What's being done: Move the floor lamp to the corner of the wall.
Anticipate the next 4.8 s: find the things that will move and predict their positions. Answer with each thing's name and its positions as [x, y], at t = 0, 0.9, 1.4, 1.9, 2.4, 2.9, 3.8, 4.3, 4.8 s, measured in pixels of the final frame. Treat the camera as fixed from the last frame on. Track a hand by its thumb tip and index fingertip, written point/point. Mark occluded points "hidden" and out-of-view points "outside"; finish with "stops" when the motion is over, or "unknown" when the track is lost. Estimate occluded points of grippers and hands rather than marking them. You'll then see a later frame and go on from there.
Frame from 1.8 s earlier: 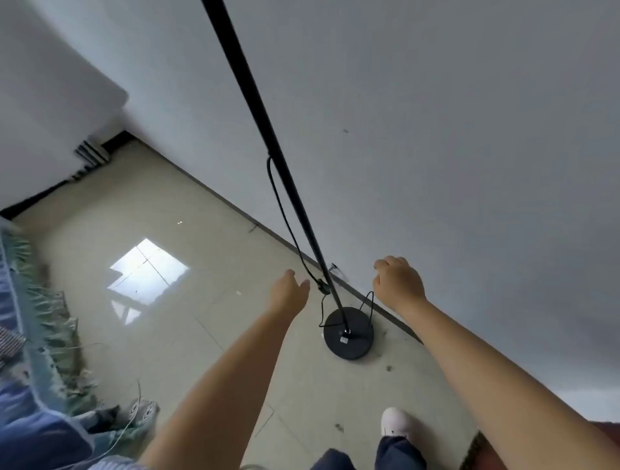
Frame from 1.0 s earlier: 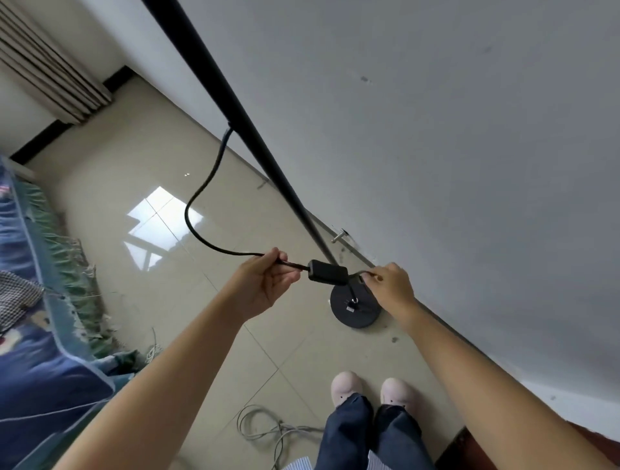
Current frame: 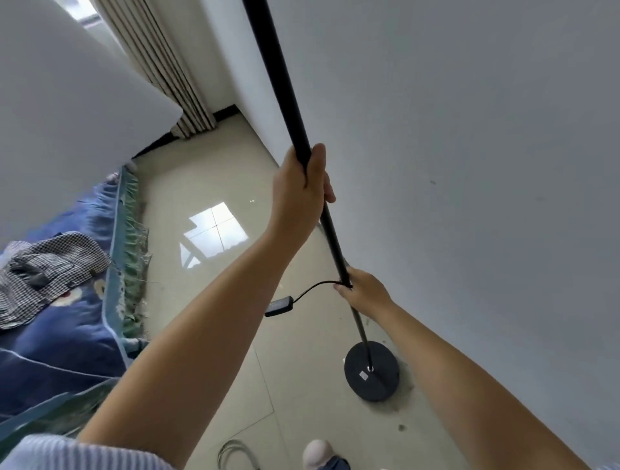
black floor lamp with white shade: [320, 204] [116, 130] [97, 75] [87, 37] [129, 28] [155, 27] [185, 39] [190, 44] [197, 32]
black power cord with inline switch: [281, 306] [110, 209] [89, 133] [83, 84] [117, 59] [136, 46] [161, 40] [162, 41] [169, 37]
left hand: [315, 146]/[323, 166] [18, 56]/[26, 69] [15, 1]/[22, 10] outside outside outside outside outside outside
right hand: [335, 285]/[341, 284] [153, 186]/[146, 179] [119, 114]/[120, 110] [105, 68]/[101, 60] [131, 46]/[134, 43] [149, 37]/[149, 34] [170, 31]/[173, 32] [171, 31]/[174, 33] [177, 31]/[179, 35]

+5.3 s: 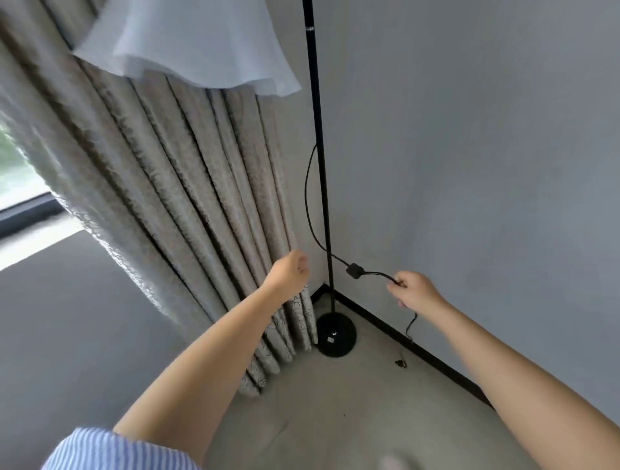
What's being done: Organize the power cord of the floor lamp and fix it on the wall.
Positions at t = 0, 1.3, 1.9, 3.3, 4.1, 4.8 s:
black power cord with inline switch: [356, 271] [394, 290] [378, 267] [371, 258] [380, 263] [398, 282]
left hand: [302, 266]/[304, 255] [373, 292]/[382, 269] [368, 255]/[364, 254] [360, 255]/[363, 254] [362, 256]/[367, 258] [393, 280]/[395, 279]
right hand: [387, 285]/[394, 295] [417, 295]/[413, 292] [403, 278]/[404, 283] [381, 258]/[383, 258] [398, 270]/[400, 271] [415, 301]/[408, 304]

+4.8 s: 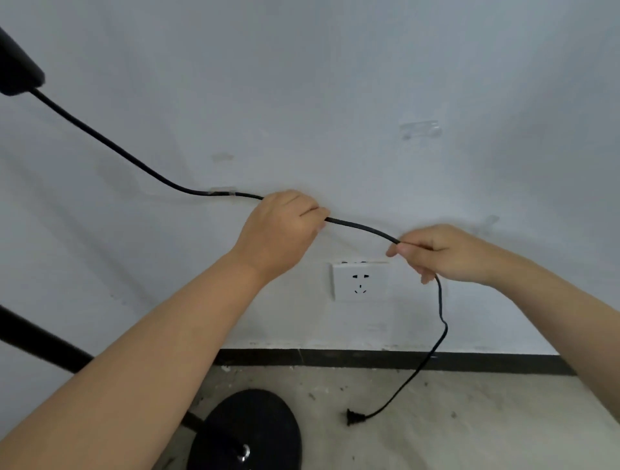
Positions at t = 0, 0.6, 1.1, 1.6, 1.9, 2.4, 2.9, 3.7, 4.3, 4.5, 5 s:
black power cord with inline switch: [325, 219] [373, 154] [386, 149] [405, 138] [407, 142] [436, 139] [420, 134] [426, 150] [430, 154] [433, 151] [426, 151]
left hand: [309, 222]/[312, 216] [383, 169]/[384, 167] [390, 139]/[376, 147] [388, 140]/[408, 128] [378, 147]/[400, 133] [395, 154]/[416, 141] [455, 199]/[475, 197] [483, 211]/[501, 216] [494, 211]/[508, 214] [493, 202]/[507, 208] [418, 253]/[421, 242]
right hand: [394, 244]/[383, 264] [464, 139]/[462, 151] [467, 101]/[465, 110] [467, 88]/[467, 98] [482, 117]/[498, 128] [510, 144]/[507, 157] [540, 262]/[528, 270] [517, 255]/[521, 281] [506, 277]/[489, 278] [470, 289]/[451, 288] [450, 308]/[439, 322]

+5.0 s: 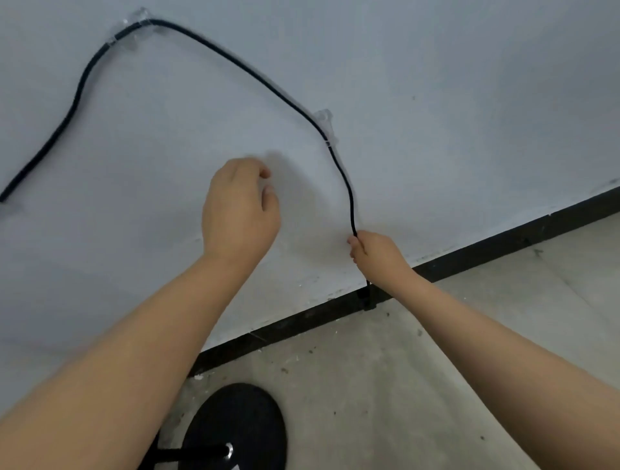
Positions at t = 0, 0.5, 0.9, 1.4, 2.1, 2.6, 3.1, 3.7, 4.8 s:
black power cord with inline switch: [247, 70] [314, 99] [335, 111] [347, 164] [353, 183] [350, 184] [358, 183] [351, 123] [357, 179]
left hand: [261, 188]/[262, 175] [248, 214]/[191, 184] [247, 220]/[194, 184] [268, 323]/[263, 295] [295, 294]/[304, 300] [297, 301]/[303, 305] [251, 295]/[253, 281] [251, 264]/[224, 231] [300, 288]/[302, 306]
right hand: [350, 231]/[349, 251] [336, 232]/[361, 252] [354, 205]/[362, 214] [313, 257]/[306, 276] [311, 271]/[312, 282] [312, 271]/[317, 283] [313, 289]/[323, 302] [354, 215]/[366, 234] [309, 270]/[314, 284]

